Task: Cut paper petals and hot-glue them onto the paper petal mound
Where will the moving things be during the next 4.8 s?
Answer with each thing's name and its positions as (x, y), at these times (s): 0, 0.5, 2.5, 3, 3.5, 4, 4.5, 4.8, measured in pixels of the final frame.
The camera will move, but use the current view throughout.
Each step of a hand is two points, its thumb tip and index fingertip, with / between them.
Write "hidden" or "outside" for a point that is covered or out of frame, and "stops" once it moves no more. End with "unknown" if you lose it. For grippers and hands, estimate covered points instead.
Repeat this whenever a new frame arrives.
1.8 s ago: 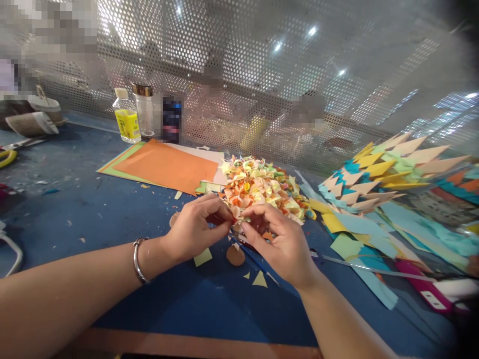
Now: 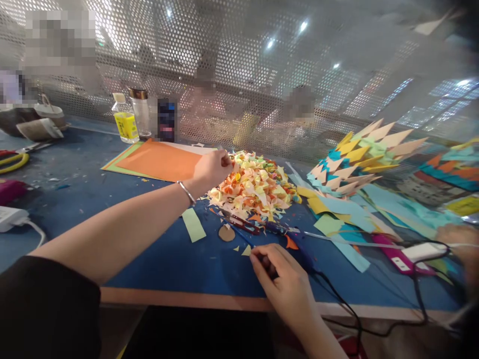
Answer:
orange paper sheet: (161, 162) (161, 162) (230, 179) (214, 166) (210, 178) (203, 162) stops
left hand: (228, 169)/(228, 168) (198, 194)/(198, 195) (183, 166)/(174, 152) unknown
right hand: (255, 257)/(251, 260) (255, 258)/(252, 258) (245, 191)/(249, 187) (230, 188)/(232, 188) (221, 193)/(222, 205) (175, 221)/(180, 207) (172, 219)/(173, 206) (182, 213)/(182, 196)

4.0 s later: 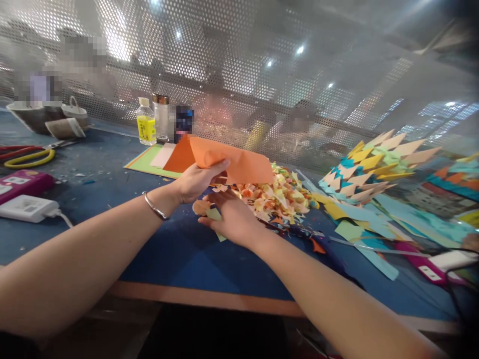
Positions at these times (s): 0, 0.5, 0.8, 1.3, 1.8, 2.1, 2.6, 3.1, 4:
brown cardboard petal template: (201, 207) (198, 208) (213, 199) (237, 184) (236, 184) (236, 185) (236, 187) (230, 173) (236, 176)
left hand: (229, 161)/(230, 165) (229, 159)/(230, 163) (226, 159)/(223, 169) (231, 170)/(240, 177) (231, 171)/(240, 178) (232, 171)/(239, 179) (237, 180)/(239, 182) (232, 175)/(232, 174) (238, 178)/(236, 177)
right hand: (202, 218)/(206, 204) (198, 216)/(199, 203) (214, 208)/(215, 192) (239, 193)/(239, 177) (238, 193)/(239, 177) (238, 193)/(237, 179) (236, 195)/(237, 181) (243, 186)/(247, 178) (244, 179)/(245, 186)

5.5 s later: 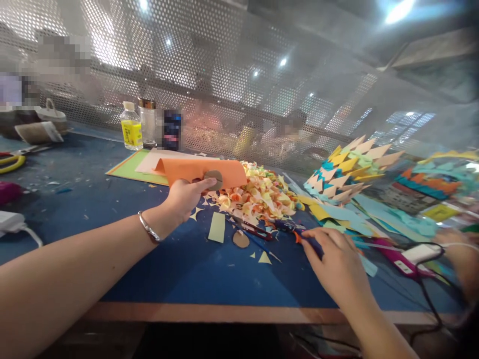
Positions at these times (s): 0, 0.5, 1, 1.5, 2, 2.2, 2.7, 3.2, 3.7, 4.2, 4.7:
orange paper sheet: (202, 171) (203, 173) (202, 174) (203, 171) (205, 172) (206, 172) (208, 175) (215, 178) (216, 178) stops
brown cardboard petal template: (213, 179) (213, 181) (212, 181) (213, 179) (214, 177) (215, 177) (219, 180) (225, 185) stops
small dark red scissors: (253, 228) (252, 227) (240, 210) (230, 199) (236, 193) (237, 194) (237, 198) stops
left hand: (216, 179)/(209, 182) (218, 180)/(212, 182) (216, 180)/(212, 180) (216, 179)/(213, 178) (217, 178)/(214, 176) (217, 177)/(214, 175) (222, 181)/(220, 179) (227, 186)/(227, 185) (227, 186)/(228, 185) (228, 188)/(229, 188) (231, 188)/(227, 190)
right hand: (303, 238)/(300, 236) (263, 235)/(260, 235) (254, 216)/(251, 215) (234, 213)/(232, 208) (241, 201)/(236, 213) (242, 199)/(236, 213) (241, 195)/(237, 212) (245, 194)/(241, 212) stops

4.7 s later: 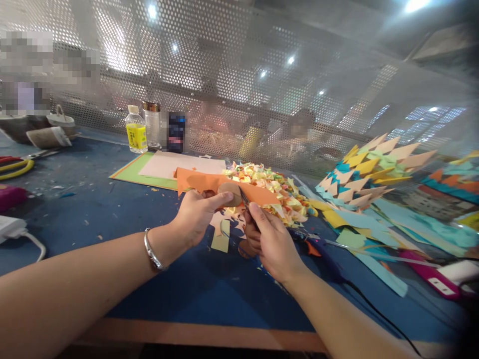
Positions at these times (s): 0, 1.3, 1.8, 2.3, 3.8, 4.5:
orange paper sheet: (223, 184) (222, 184) (221, 182) (217, 177) (223, 176) (238, 172)
left hand: (236, 194)/(232, 197) (239, 199)/(235, 200) (238, 199)/(235, 198) (236, 199)/(235, 198) (231, 195)/(221, 191) (235, 198)/(233, 198)
right hand: (251, 203)/(249, 223) (253, 202)/(250, 224) (252, 204)/(251, 226) (250, 205)/(252, 227) (248, 197)/(252, 217) (255, 199)/(259, 220)

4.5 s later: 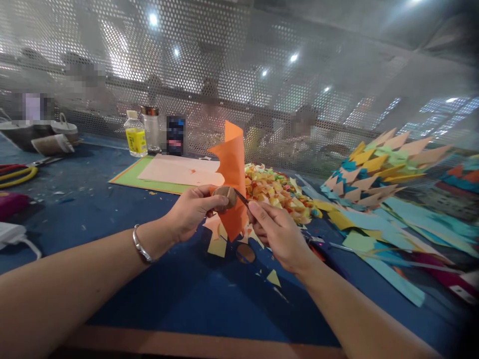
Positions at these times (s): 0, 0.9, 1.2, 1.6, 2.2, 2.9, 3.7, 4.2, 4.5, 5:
orange paper sheet: (233, 175) (237, 174) (237, 174) (240, 173) (246, 175) (233, 169) (196, 183) stops
brown cardboard petal template: (225, 197) (226, 200) (226, 199) (227, 200) (225, 201) (224, 204) (204, 178) (221, 195) (230, 209) (237, 207)
small dark red scissors: (243, 199) (245, 200) (245, 200) (246, 201) (247, 205) (247, 206) (241, 205) (244, 197) (250, 201) (256, 198)
left hand: (231, 201)/(229, 202) (231, 203)/(233, 201) (230, 204)/(231, 203) (230, 205)/(231, 202) (230, 208)/(230, 208) (228, 211)/(229, 210) (210, 185)/(211, 187) (227, 200)/(226, 195) (243, 223)/(239, 191) (244, 208)/(245, 207)
right hand: (251, 202)/(257, 223) (251, 204)/(260, 223) (251, 204)/(260, 224) (251, 205)/(263, 225) (250, 207)/(263, 227) (249, 208)/(263, 227) (251, 205)/(255, 227) (252, 200)/(250, 219) (241, 213)/(245, 214) (245, 209)/(248, 209)

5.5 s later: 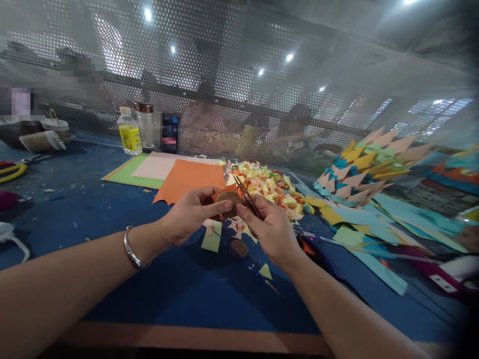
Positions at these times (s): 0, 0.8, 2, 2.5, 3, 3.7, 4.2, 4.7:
small dark red scissors: (249, 197) (247, 199) (244, 201) (243, 198) (241, 199) (240, 199) stops
left hand: (236, 204)/(235, 203) (236, 205)/(235, 209) (232, 202)/(234, 204) (231, 203)/(233, 203) (231, 203)/(231, 206) (229, 203)/(230, 206) (230, 206)/(228, 209) (229, 209)/(227, 213)
right hand: (236, 205)/(235, 208) (234, 208)/(237, 212) (245, 201)/(246, 221) (246, 202)/(254, 224) (246, 203)/(256, 225) (245, 204)/(256, 225) stops

